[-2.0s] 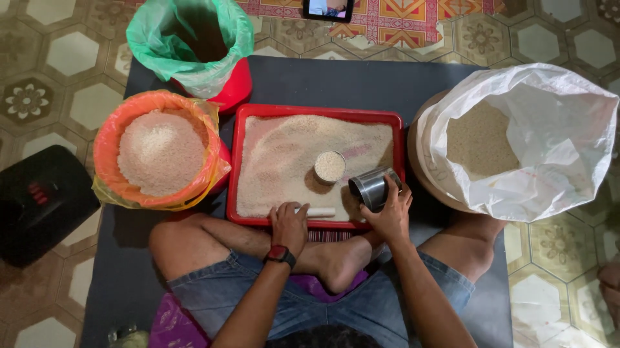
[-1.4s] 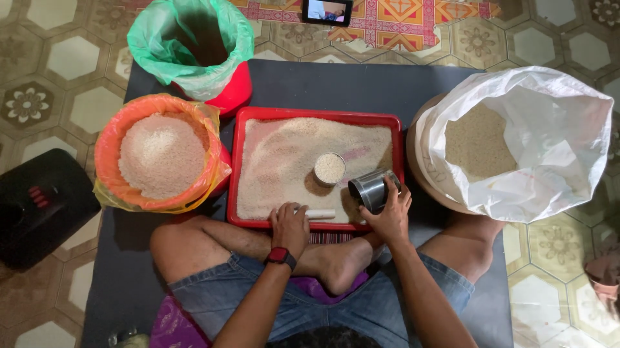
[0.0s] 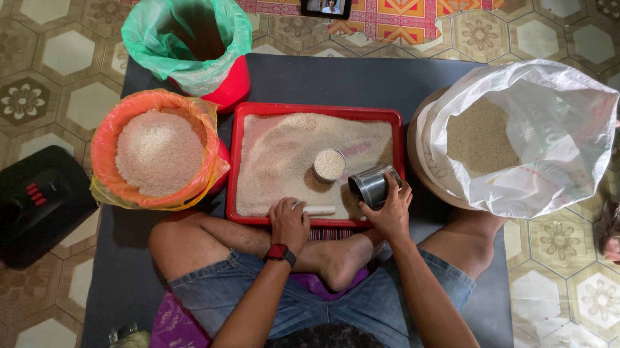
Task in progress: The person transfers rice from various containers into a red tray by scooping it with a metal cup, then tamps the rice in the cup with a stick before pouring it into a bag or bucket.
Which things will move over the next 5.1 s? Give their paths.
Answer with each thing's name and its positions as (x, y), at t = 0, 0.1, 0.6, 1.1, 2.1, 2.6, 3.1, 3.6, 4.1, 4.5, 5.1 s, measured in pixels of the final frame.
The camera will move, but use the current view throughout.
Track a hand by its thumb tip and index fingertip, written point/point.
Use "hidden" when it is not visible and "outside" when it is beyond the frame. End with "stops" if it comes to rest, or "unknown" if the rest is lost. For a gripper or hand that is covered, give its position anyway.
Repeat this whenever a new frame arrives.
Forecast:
small metal measuring cup: (328, 166) (328, 166) (328, 166) (328, 166) (328, 166) (329, 165) (326, 162) (256, 134) (179, 127) (163, 132) (159, 132)
left hand: (306, 213)/(304, 204) (306, 213)/(305, 204) (306, 212)/(304, 203) (306, 212)/(304, 203) (315, 203)/(299, 181) (339, 180)/(316, 147) (337, 175)/(312, 141) (274, 140)/(223, 110) (171, 122)/(121, 106) (138, 124)/(115, 113) (129, 125)/(133, 113)

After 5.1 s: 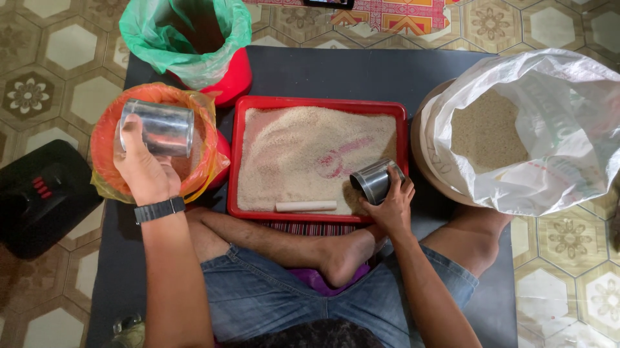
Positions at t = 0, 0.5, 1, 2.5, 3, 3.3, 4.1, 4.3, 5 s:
small metal measuring cup: (158, 129) (158, 126) (156, 125) (159, 127) (175, 126) (219, 139) (276, 190) (277, 192) (276, 195)
large steel scooping cup: (377, 181) (377, 180) (376, 179) (377, 179) (377, 179) (377, 181) (378, 160) (381, 143) (377, 128)
left hand: (129, 122)/(134, 110) (123, 121)/(136, 111) (116, 120)/(133, 111) (129, 106)/(131, 108) (151, 104)/(138, 107) (204, 123)/(183, 117) (272, 174)/(255, 179) (276, 178)/(254, 172) (283, 149)/(251, 146)
right hand: (363, 202)/(390, 167) (364, 201)/(391, 166) (363, 200)/(391, 165) (362, 200)/(391, 166) (359, 201)/(392, 166) (357, 200)/(391, 166) (359, 177)/(394, 149) (357, 159)/(396, 133) (350, 141)/(391, 118)

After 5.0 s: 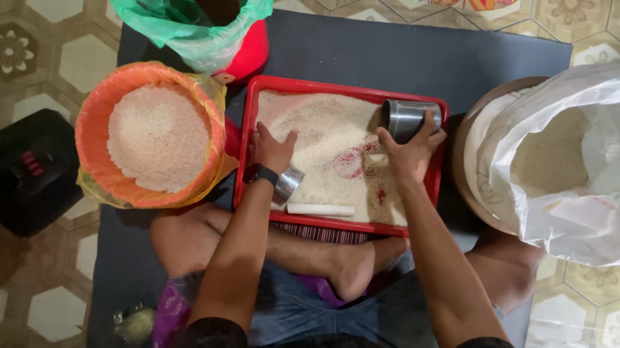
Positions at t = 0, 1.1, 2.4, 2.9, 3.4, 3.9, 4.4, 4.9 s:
small metal measuring cup: (286, 184) (314, 167) (299, 164) (331, 163) (317, 162) (342, 157) stops
large steel scooping cup: (410, 121) (382, 152) (402, 163) (377, 166) (396, 163) (398, 157) (393, 145) (390, 145)
left hand: (296, 133)/(260, 125) (324, 161)/(308, 133) (316, 175)/(275, 150) (359, 166)/(310, 151) (327, 181)/(323, 171) (340, 186)/(343, 164) (339, 196)/(344, 167) (340, 196)/(346, 169)
right hand: (375, 132)/(428, 110) (383, 160)/(414, 156) (371, 171)/(419, 157) (360, 180)/(405, 160) (405, 173)/(426, 168) (390, 177)/(442, 152) (374, 167)/(431, 133) (368, 169)/(423, 133)

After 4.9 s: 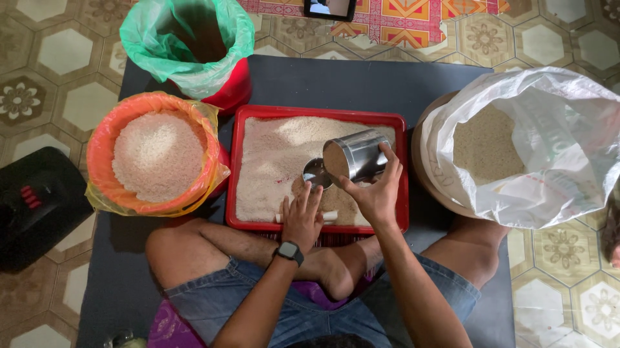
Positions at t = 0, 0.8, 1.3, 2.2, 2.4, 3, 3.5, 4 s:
right hand: (340, 178)/(382, 144) (339, 180)/(381, 141) (339, 178)/(381, 139) (337, 177)/(379, 138) (339, 177)/(381, 137) (338, 175)/(380, 134) stops

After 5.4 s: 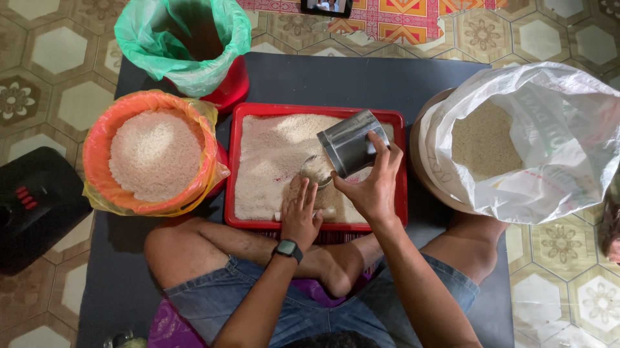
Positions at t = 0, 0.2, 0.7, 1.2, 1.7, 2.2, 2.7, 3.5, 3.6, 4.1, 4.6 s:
large steel scooping cup: (353, 143) (352, 143) (351, 143) (350, 143) (345, 144) (366, 161) (374, 188) stops
white leveling stick: (304, 216) (304, 216) (304, 216) (304, 216) (304, 216) (304, 216) (305, 210) (322, 180) (321, 176) (298, 153) (316, 165)
left hand: (319, 210)/(316, 182) (318, 209)/(316, 182) (318, 211)/(315, 183) (318, 212)/(315, 183) (318, 210)/(315, 182) (317, 213)/(311, 187) (305, 214)/(306, 206) (319, 188)/(320, 175) (319, 185)/(318, 172) (300, 160)/(291, 150) (310, 172)/(312, 159)
right hand: (334, 176)/(371, 130) (334, 176)/(371, 130) (334, 175)/(370, 129) (333, 175)/(368, 130) (332, 178)/(361, 133) (350, 191)/(378, 157) (360, 212)/(386, 177) stops

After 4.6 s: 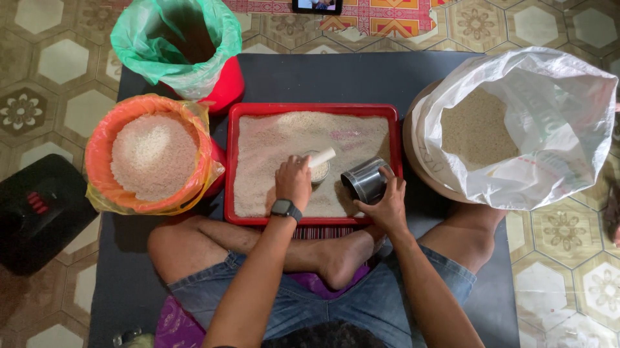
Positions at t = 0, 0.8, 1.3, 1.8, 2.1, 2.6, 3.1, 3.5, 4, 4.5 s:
small metal measuring cup: (315, 169) (315, 169) (315, 169) (315, 169) (315, 169) (315, 169) (311, 164) (284, 154) (186, 127) (140, 139)
white leveling stick: (312, 161) (317, 213) (318, 208) stops
left hand: (308, 169)/(309, 156) (314, 216)/(322, 207) (317, 207)/(322, 203) (316, 208)/(322, 203) (315, 207)/(322, 201) (318, 202)/(305, 177) (324, 178)/(301, 147) (303, 163)/(266, 135) (191, 120)/(128, 105) (116, 134)/(87, 127)

